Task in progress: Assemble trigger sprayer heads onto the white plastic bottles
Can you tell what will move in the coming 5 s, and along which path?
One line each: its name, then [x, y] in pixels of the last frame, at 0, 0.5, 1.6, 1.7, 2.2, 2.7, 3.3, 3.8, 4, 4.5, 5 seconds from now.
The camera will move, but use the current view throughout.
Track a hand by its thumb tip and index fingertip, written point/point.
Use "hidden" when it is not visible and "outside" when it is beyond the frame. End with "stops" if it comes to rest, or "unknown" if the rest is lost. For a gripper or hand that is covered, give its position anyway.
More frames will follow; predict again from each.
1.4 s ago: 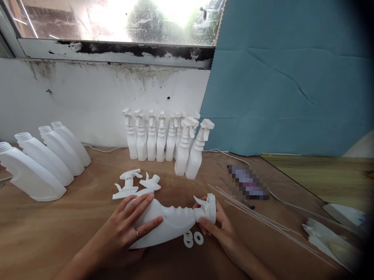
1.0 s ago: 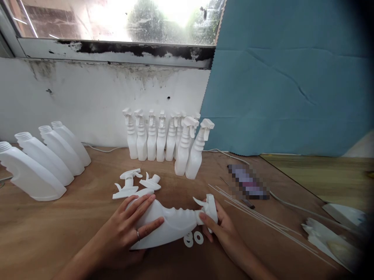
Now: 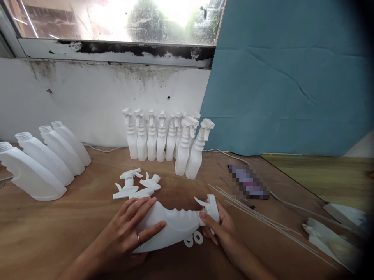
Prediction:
white spray bottle with trigger head: [168, 226] [169, 222] [180, 248] [176, 245] [152, 155] [172, 148] [171, 153] stops
white trigger sprayer head: [151, 183] [151, 183] [151, 183] [151, 183] [151, 183] [151, 183] [156, 181] [161, 197] [170, 216] [174, 222] [173, 224]
white ring washer: [198, 238] [198, 238] [198, 238] [198, 238] [198, 238] [198, 238] [197, 233] [200, 230] [200, 229] [186, 212] [173, 215]
left hand: [142, 239]/[166, 223] [144, 242]/[161, 215] [153, 242]/[162, 229] [152, 239]/[161, 227] [155, 169]/[144, 157] [173, 165]/[165, 152] [161, 182]/[158, 173] [159, 202]/[159, 196] [166, 221]/[163, 217] [169, 228]/[171, 225] [168, 230]/[173, 219]
right hand: [200, 209]/[201, 205] [216, 237]/[198, 226] [221, 226]/[202, 206] [218, 217]/[201, 203] [197, 235]/[186, 226] [201, 237]/[194, 230] [199, 235]/[196, 231] [201, 229]/[204, 232] [201, 227]/[199, 233] [194, 218]/[184, 211] [179, 231]/[172, 219]

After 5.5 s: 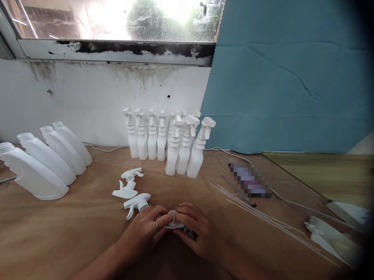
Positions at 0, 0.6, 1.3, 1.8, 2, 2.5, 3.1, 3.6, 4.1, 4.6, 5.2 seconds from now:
thin translucent dip tube: hidden hidden [243, 205] [210, 203] [204, 201] [219, 188] [190, 177] [186, 176] [182, 179] [177, 179] [180, 183]
left hand: [166, 226]/[175, 219] [167, 226]/[175, 222] [167, 225]/[174, 216] [166, 226]/[175, 216] [166, 227]/[174, 217] [167, 229]/[175, 218] [165, 231]/[176, 214] [165, 231]/[176, 214] [165, 231]/[176, 217] [166, 230]/[175, 220] [167, 230]/[173, 227]
right hand: [178, 229]/[171, 219] [178, 227]/[171, 220] [211, 191]/[210, 190] [201, 203]/[195, 200] [202, 198]/[199, 202] [211, 195]/[209, 197] [190, 173]/[193, 197] [186, 173]/[190, 195] [182, 174]/[187, 198] [175, 175]/[185, 198] [176, 185]/[179, 206]

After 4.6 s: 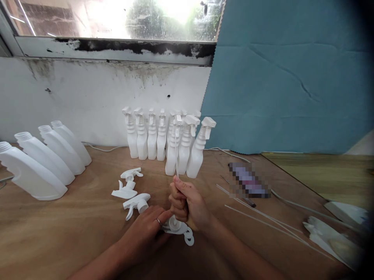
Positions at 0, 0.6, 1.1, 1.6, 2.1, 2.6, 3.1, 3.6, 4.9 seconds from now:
white plastic bottle: [33, 175] [33, 175] [33, 175] [33, 175] [33, 175] [33, 175] [30, 174] hidden [160, 223]
white trigger sprayer head: [175, 226] [173, 229] [174, 228] [172, 230] [173, 224] [182, 240] [225, 194] [227, 198] [213, 210]
thin translucent dip tube: [177, 179] [180, 183] [177, 181] [175, 184] [161, 186] [161, 185] [180, 189] [185, 195] hidden
left hand: [165, 230]/[175, 220] [167, 230]/[172, 227] [167, 232]/[175, 222] [168, 235]/[175, 230] [169, 234]/[173, 220] [180, 273]/[171, 209] [66, 183]/[1, 170] unknown
right hand: [175, 175]/[185, 198] [176, 185]/[179, 206] [175, 185]/[181, 205] [171, 187]/[176, 210] [172, 195]/[167, 187] [193, 252]/[177, 247] [228, 193]/[222, 186] [233, 196]/[227, 191] [208, 214]/[205, 202]

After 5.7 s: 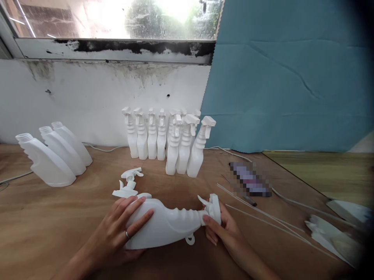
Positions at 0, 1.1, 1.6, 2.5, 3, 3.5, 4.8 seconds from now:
white plastic bottle: [162, 224] [165, 228] [164, 236] [175, 250] [153, 194] [154, 155] [160, 155]
white trigger sprayer head: [212, 211] [218, 214] [228, 225] [227, 213] [174, 128] [154, 121] [161, 121]
white trigger sprayer head: [131, 174] [131, 174] [131, 174] [131, 174] [131, 174] [131, 174] [142, 179]
left hand: [141, 234]/[152, 212] [142, 238]/[152, 215] [144, 262]/[150, 214] [140, 245]/[152, 219] [131, 199]/[138, 188] [156, 167]/[148, 163] [141, 177]/[144, 175]
right hand: [203, 214]/[203, 201] [207, 215]/[206, 205] [209, 249]/[205, 196] [220, 232]/[205, 207] [198, 215]/[193, 214] [193, 244]/[184, 234] [193, 231]/[187, 237]

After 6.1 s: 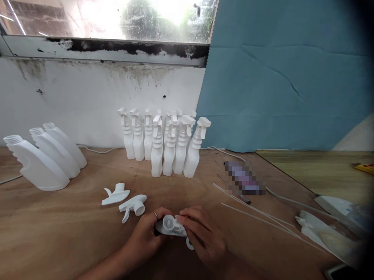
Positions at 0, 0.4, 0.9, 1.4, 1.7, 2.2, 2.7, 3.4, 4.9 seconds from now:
white trigger sprayer head: [171, 226] [173, 223] [173, 226] [176, 221] [177, 221] [176, 221] [176, 222] [177, 222] [169, 225]
thin translucent dip tube: hidden hidden hidden hidden [226, 205] [211, 202] [209, 188] [214, 191] [176, 194]
left hand: [172, 237]/[176, 225] [171, 238]/[175, 216] [170, 233]/[177, 225] [166, 228]/[172, 219] [165, 226]/[174, 219] [165, 228]/[172, 213] [168, 227]/[172, 225] [165, 228]/[173, 212] [166, 230]/[176, 214]
right hand: [189, 225]/[176, 219] [179, 231]/[172, 220] [178, 234]/[170, 225] [188, 228]/[180, 211] [235, 204]/[231, 206] [218, 205]/[211, 204] [218, 200]/[213, 199] [212, 209]/[209, 216] [174, 220]/[175, 225]

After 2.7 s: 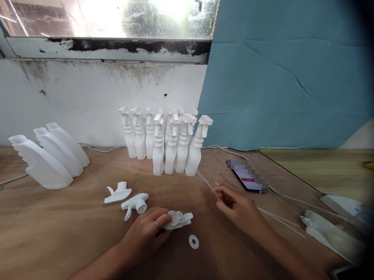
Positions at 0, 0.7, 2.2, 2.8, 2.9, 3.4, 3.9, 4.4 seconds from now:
white plastic bottle: [45, 166] [45, 166] [45, 166] [45, 166] [45, 166] [44, 164] [44, 163] [126, 197]
white trigger sprayer head: [177, 220] [178, 221] [170, 223] [209, 205] [216, 203] [215, 197] [222, 195] [255, 184]
thin translucent dip tube: [210, 187] [216, 190] [178, 193] [192, 180] [198, 176] [184, 177] [177, 231] [210, 188]
left hand: [169, 225]/[173, 224] [167, 226]/[175, 211] [167, 229]/[178, 213] [113, 195]/[112, 190] [89, 186]/[78, 182] unknown
right hand: [220, 199]/[215, 198] [214, 208]/[211, 215] [175, 218]/[176, 223] [204, 210]/[209, 206] [213, 208]/[220, 208] [217, 200]/[214, 196] [227, 191]/[224, 195] [260, 183]/[255, 179]

